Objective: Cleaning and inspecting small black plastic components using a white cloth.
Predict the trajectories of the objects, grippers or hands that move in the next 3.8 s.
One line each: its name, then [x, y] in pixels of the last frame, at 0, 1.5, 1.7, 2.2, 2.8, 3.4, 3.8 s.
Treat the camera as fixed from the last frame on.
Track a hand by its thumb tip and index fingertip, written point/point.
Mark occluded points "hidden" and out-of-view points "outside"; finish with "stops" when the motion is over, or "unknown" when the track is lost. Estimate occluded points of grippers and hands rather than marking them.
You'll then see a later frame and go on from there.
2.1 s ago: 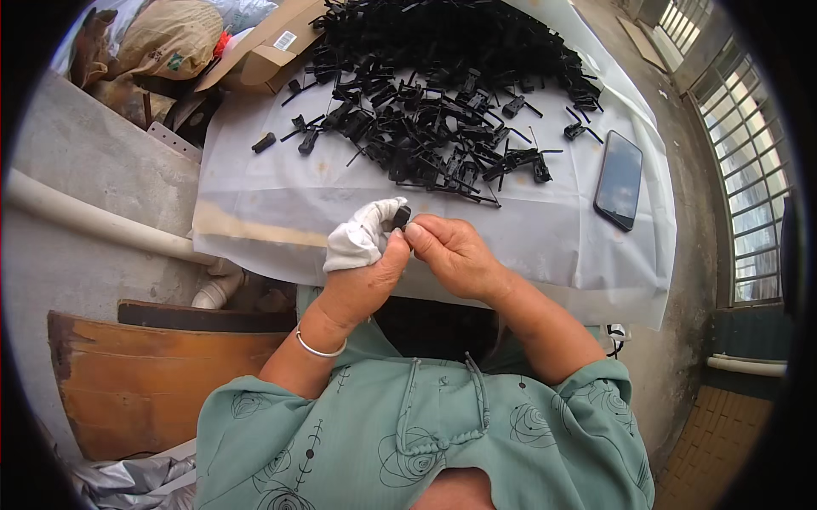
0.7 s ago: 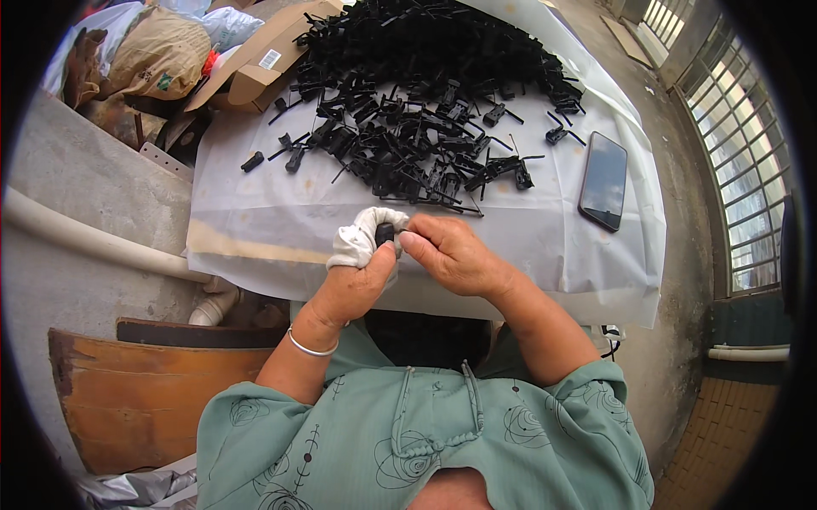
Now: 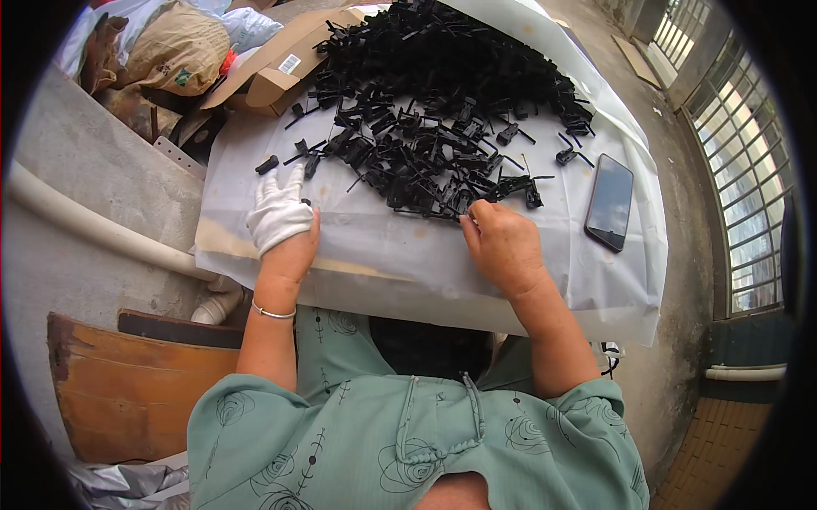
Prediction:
small black plastic component: [467, 207] [427, 233] [422, 236] [404, 230] [414, 245] [323, 210] [309, 192]
left hand: [310, 203]/[307, 172] [432, 248]/[429, 223] [426, 247]/[425, 220] [407, 236]/[412, 204] [417, 256]/[424, 239] [331, 222]/[334, 195] [414, 224]/[413, 201]
right hand: [469, 216]/[481, 217] [434, 234]/[443, 252] [429, 235]/[435, 254] [431, 252]/[435, 249] [421, 252]/[427, 268] [441, 215]/[449, 204] [440, 248]/[435, 241]

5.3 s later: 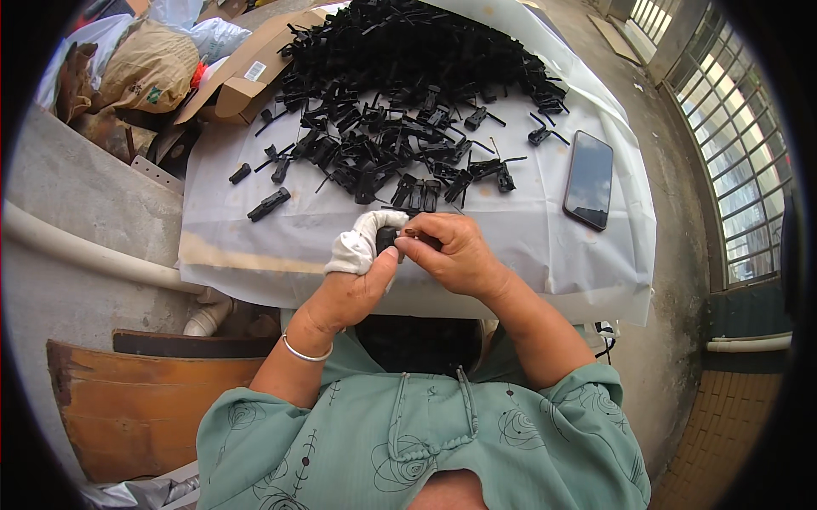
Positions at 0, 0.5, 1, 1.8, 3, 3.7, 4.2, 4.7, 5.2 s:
small black plastic component: [387, 238] [380, 248] [258, 228] stops
small black plastic component: [416, 196] [416, 196] [415, 187] [415, 207] [416, 225] [399, 224] [400, 233] [393, 237] [378, 249]
left hand: [391, 249]/[400, 223] [382, 260]/[388, 237] [349, 226]/[352, 207] [401, 212]/[403, 191] [418, 243]/[416, 214] [402, 237]/[398, 207] [402, 245]/[409, 214] [392, 246]/[404, 224] [380, 259]/[387, 235]
right hand: [403, 243]/[407, 239] [388, 251]/[399, 262] [437, 217]/[447, 216] [429, 227]/[432, 221] [419, 220]/[431, 232] [412, 233]/[417, 246] [411, 247]/[422, 247] [400, 243]/[409, 258] [388, 252]/[401, 263]

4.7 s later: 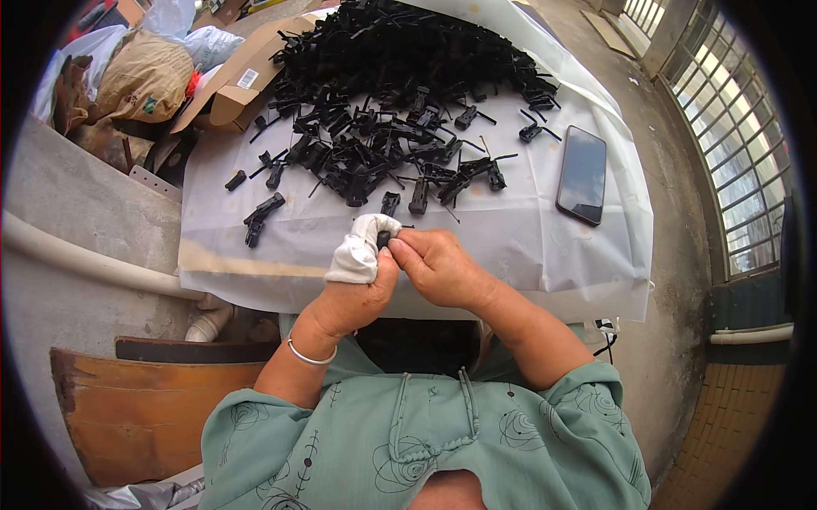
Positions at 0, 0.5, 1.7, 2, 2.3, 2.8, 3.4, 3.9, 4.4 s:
small black plastic component: [384, 240] [372, 252] [266, 200] stops
small black plastic component: [389, 204] [389, 204] [391, 237] [380, 234] [366, 229] [388, 244] [381, 250] [374, 252] [282, 218]
small black plastic component: [419, 196] [419, 196] [419, 196] [419, 196] [419, 196] [419, 196] [419, 196] [419, 196] [429, 215]
left hand: [384, 248]/[395, 226] [373, 261]/[380, 237] [396, 250]/[395, 228] [387, 242]/[382, 215] [372, 232]/[376, 208] [391, 253]/[399, 234] [385, 262]/[394, 239] [369, 257]/[375, 232] [391, 250]/[397, 213]
right hand: [392, 246]/[403, 260] [381, 254]/[394, 265] [397, 242]/[405, 254] [399, 241]/[405, 250] [405, 249]/[407, 241] [394, 246]/[403, 258] [390, 255]/[400, 257] [387, 250]/[398, 258] [417, 222]/[424, 205]

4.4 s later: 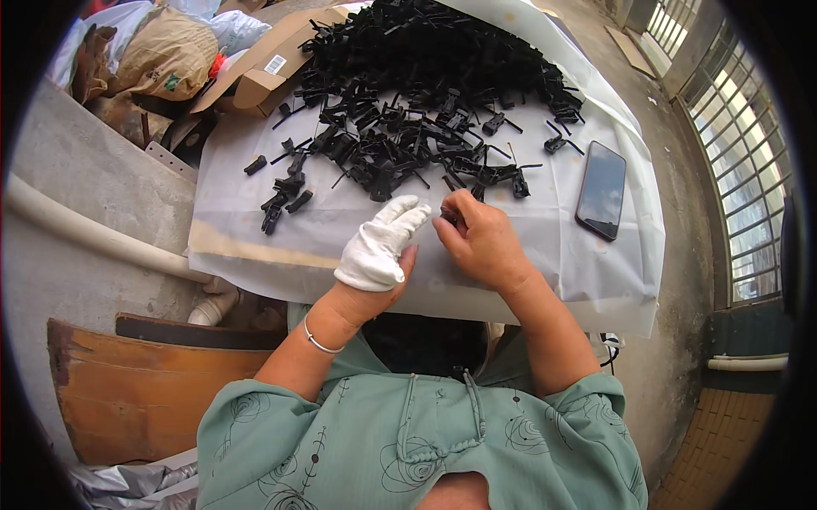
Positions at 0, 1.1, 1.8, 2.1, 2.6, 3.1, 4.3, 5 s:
small black plastic component: [452, 214] [418, 229] [392, 220] [415, 241] [407, 240] hidden [333, 213] [333, 213]
small black plastic component: hidden [479, 189] [479, 189] [479, 189] [479, 189] [476, 189] [424, 230] [416, 234]
left hand: [411, 246]/[421, 210] [418, 244]/[416, 218] [396, 225]/[398, 196] [419, 254]/[426, 222] [410, 254]/[421, 233] [367, 219]/[365, 176] [422, 247]/[423, 221] [418, 248]/[416, 216]
right hand: [438, 221]/[447, 205] [425, 235]/[431, 247] [429, 242]/[431, 237] [418, 250]/[428, 252] [414, 246]/[423, 255] [480, 211]/[493, 213] [430, 232]/[439, 246] [421, 234]/[430, 250]

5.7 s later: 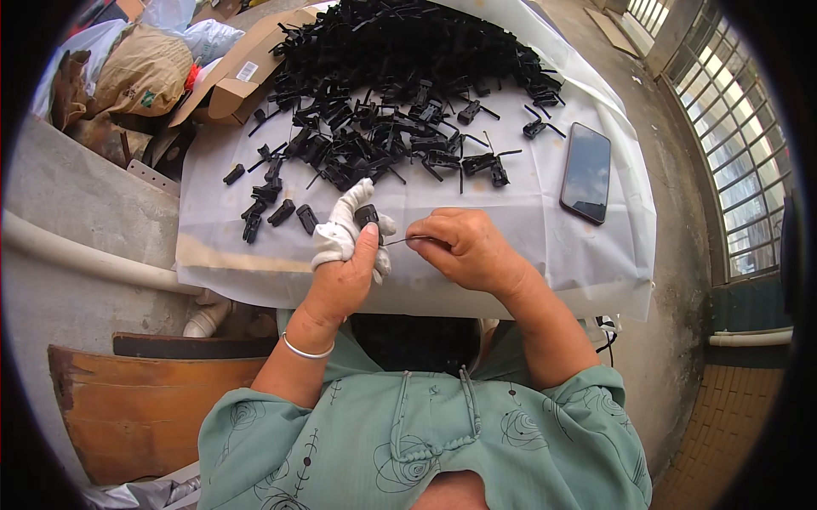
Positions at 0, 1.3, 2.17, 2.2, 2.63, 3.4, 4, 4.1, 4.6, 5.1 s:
small black plastic component: [368, 219] [286, 165] stops
small black plastic component: [499, 173] [489, 156] [395, 214] [396, 213] [406, 224] [377, 218] [386, 236] [382, 232] [374, 243] [238, 192]
small black plastic component: [476, 163] [475, 153] [398, 243] [403, 242] [406, 248] [417, 231] [429, 234] [425, 240] [408, 237] [392, 235]
left hand: [378, 226]/[379, 201] [397, 239]/[405, 205] [393, 224]/[394, 199] [395, 225]/[396, 201] [405, 241]/[405, 218] [390, 231]/[380, 202] [394, 248]/[403, 225] [389, 245]/[398, 223] [372, 251]/[379, 224] [392, 243]/[385, 215]
right hand: [415, 245]/[413, 234] [488, 172]/[505, 155] [405, 250]/[403, 218] [402, 258]/[398, 226] [414, 226]/[425, 232] [408, 230]/[411, 236] [404, 242]/[416, 243] [403, 241]/[414, 246] [387, 248]/[396, 253] [402, 237]/[407, 232]

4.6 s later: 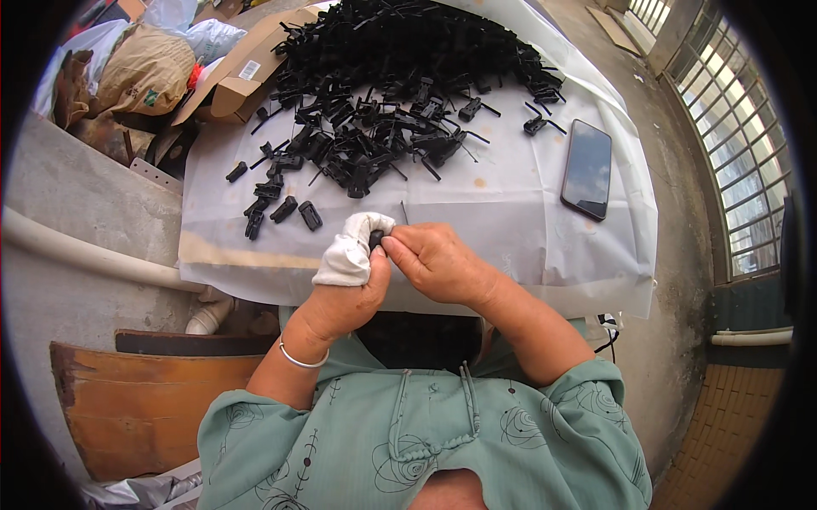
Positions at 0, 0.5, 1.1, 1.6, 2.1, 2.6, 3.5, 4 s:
small black plastic component: [377, 238] [242, 187] stops
small black plastic component: [411, 233] [395, 230] [397, 232] [413, 243] [398, 229] [391, 227] [381, 234] [374, 246]
left hand: [375, 246]/[382, 220] [394, 238]/[388, 211] [390, 223]/[387, 212] [404, 254]/[403, 222] [397, 243]/[396, 215] [393, 237]/[389, 210] [388, 249]/[399, 225] [373, 251]/[380, 224]
right hand: [389, 244]/[399, 249] [405, 233]/[410, 228] [390, 269]/[391, 257] [394, 232]/[410, 239] [401, 232]/[412, 246] [398, 228]/[408, 241] [401, 243]/[410, 245] [389, 247]/[402, 257]

